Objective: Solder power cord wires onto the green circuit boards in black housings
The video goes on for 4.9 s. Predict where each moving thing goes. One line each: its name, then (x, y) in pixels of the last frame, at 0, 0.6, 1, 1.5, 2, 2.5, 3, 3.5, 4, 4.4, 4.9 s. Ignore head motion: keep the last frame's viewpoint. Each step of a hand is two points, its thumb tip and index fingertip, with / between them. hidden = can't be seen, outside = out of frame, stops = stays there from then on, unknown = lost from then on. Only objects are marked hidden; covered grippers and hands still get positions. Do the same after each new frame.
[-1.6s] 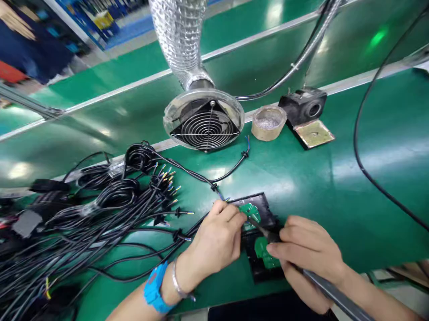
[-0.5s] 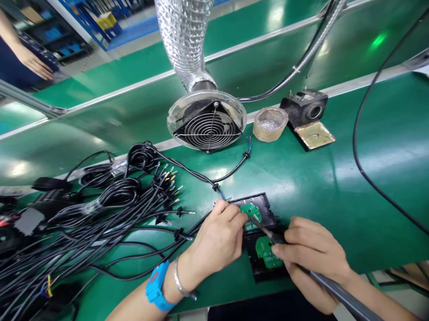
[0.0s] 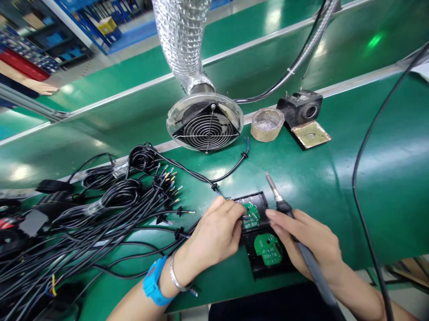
soldering iron: (298, 239) (289, 236) (289, 236) (289, 236) (288, 234) (340, 246) (324, 240) (323, 239) (322, 246) (322, 247) (335, 245)
thin black cable with strain relief: (188, 235) (193, 233) (193, 230) (193, 230) (193, 230) (196, 226) stops
left hand: (238, 221)/(244, 221) (240, 218)/(253, 216) (241, 223)/(250, 227) (242, 219)/(245, 222) stops
right hand: (279, 227)/(268, 214) (272, 222)/(263, 210) (271, 224)/(261, 211) (273, 223)/(262, 210) (272, 224)/(260, 208) (315, 246)/(301, 236) (296, 237)/(279, 235) (294, 236)/(278, 234) (295, 238)/(279, 240) (297, 239)/(279, 243) (310, 237)/(293, 241)

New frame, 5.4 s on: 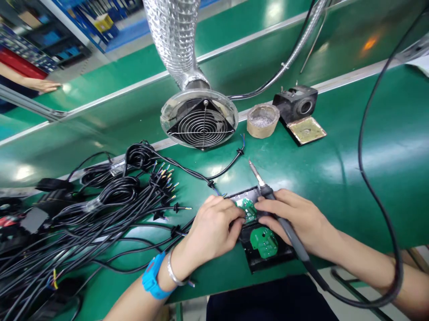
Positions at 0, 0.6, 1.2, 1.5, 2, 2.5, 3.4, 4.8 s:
soldering iron: (282, 218) (281, 223) (326, 222) (311, 220) (309, 217) (310, 217) (312, 220) (304, 224)
thin black cable with strain relief: (188, 224) (195, 217) (196, 216) (196, 217) (196, 217) (197, 216) (196, 216) (211, 222)
left hand: (242, 219)/(244, 219) (242, 232)/(248, 224) (240, 223)/(245, 225) (242, 219)/(243, 223) (242, 219)/(243, 222) (242, 220)/(242, 223) (240, 218)/(241, 222) (218, 225)/(223, 217)
right hand: (266, 216)/(257, 207) (265, 216)/(255, 207) (298, 224)/(289, 221) (288, 225)/(275, 223) (287, 222)/(274, 225) (288, 220)/(274, 226) (293, 219)/(276, 236) (278, 226)/(278, 215)

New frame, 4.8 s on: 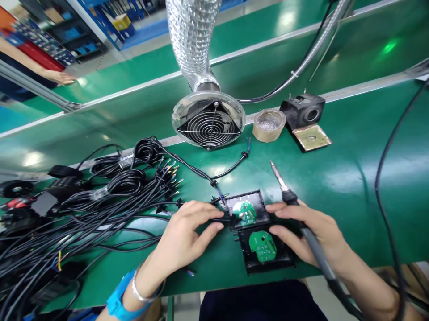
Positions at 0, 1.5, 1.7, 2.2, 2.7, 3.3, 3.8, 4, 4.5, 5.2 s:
soldering iron: (303, 227) (287, 224) (287, 221) (288, 222) (288, 223) (287, 225) (288, 225) (297, 219) (303, 207) (335, 227)
black power cord with blue and brown wires: (245, 154) (243, 156) (243, 160) outside (183, 288) (166, 274) (203, 216) (245, 206) (244, 204) (201, 207)
left hand: (219, 222)/(224, 215) (240, 175)/(235, 161) (215, 191)/(223, 188) unknown
right hand: (277, 228)/(278, 217) (267, 224)/(265, 206) (268, 223)/(266, 206) (266, 226)/(267, 207) (268, 224)/(267, 206) (268, 224)/(265, 207) (270, 226)/(267, 208) (273, 216)/(274, 199) (274, 205)/(282, 190) (303, 215)/(303, 194)

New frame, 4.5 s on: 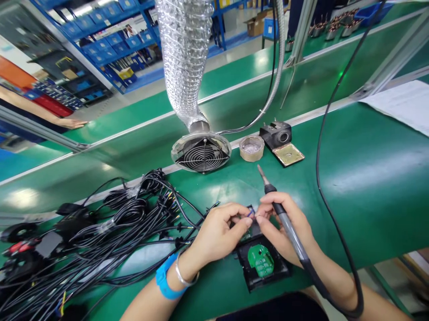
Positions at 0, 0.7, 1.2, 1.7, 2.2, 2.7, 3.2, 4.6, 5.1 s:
soldering iron: (282, 216) (307, 229) (300, 239) (299, 240) (295, 245) (295, 248) (293, 236) (287, 236) (299, 239)
black power cord with blue and brown wires: (235, 218) (200, 228) (199, 226) (200, 226) (199, 227) (200, 227) (199, 226) (202, 228) (202, 228)
left hand: (252, 220)/(251, 221) (237, 222)/(239, 226) (239, 223)/(241, 226) (239, 221)/(241, 225) (239, 222)/(241, 226) (239, 221)/(240, 226) (239, 222)/(241, 226) (242, 221)/(245, 225) (236, 223)/(245, 224)
right hand: (261, 217)/(264, 203) (285, 223)/(279, 204) (284, 237)/(271, 229) (282, 239)/(268, 231) (281, 238)/(264, 235) (283, 239)/(267, 237) (277, 232)/(266, 216) (271, 228)/(260, 216) (283, 238)/(271, 228)

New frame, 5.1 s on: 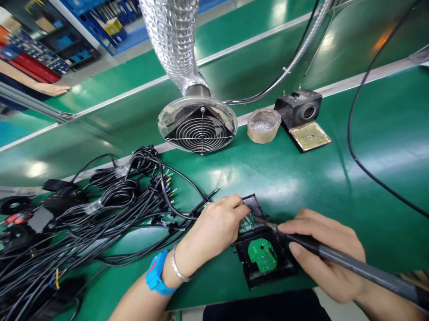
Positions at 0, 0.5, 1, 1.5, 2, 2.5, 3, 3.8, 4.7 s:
soldering iron: (320, 250) (315, 249) (312, 249) (308, 254) (290, 267) (298, 267) (296, 266) (306, 269) (358, 257)
left hand: (237, 214)/(247, 216) (238, 213)/(247, 214) (236, 211)/(243, 215) (236, 212)/(244, 217) (236, 211)/(238, 220) (236, 213)/(239, 220) (236, 214)/(240, 222) (236, 214)/(238, 222) (234, 212)/(237, 218)
right hand: (296, 243)/(283, 231) (294, 241)/(278, 231) (294, 239)/(275, 231) (291, 241)/(275, 233) (280, 258)/(265, 249) (288, 253)/(273, 247) (281, 248)/(269, 242) (291, 252)/(278, 245) (324, 237)/(326, 221)

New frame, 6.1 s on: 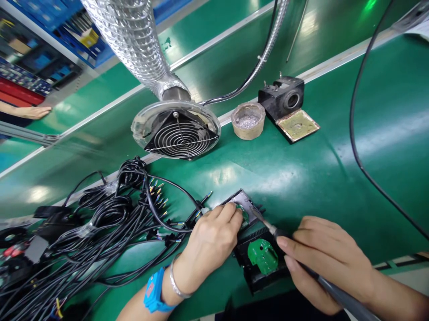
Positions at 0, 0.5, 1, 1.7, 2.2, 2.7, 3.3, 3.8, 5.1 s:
soldering iron: (308, 269) (325, 244) (288, 214) (318, 222) (322, 222) (330, 219) (324, 219) (324, 223) hidden
black power cord with blue and brown wires: (192, 231) (191, 230) (190, 230) (187, 230) (177, 234) (172, 234) (172, 234) (179, 235) hidden
left hand: (231, 220)/(239, 217) (229, 220)/(238, 219) (230, 218)/(236, 220) (233, 217)/(238, 218) (238, 198)/(243, 191) (258, 195)/(268, 189) (232, 202)/(238, 185) (250, 242)/(232, 199) (192, 224)/(191, 208)
right hand: (295, 255)/(280, 248) (295, 224)/(290, 209) (266, 209)/(261, 204) (289, 215)/(284, 205) (295, 214)/(290, 202) (298, 213)/(295, 201) (292, 214)/(289, 201) (291, 213)/(290, 202) unknown

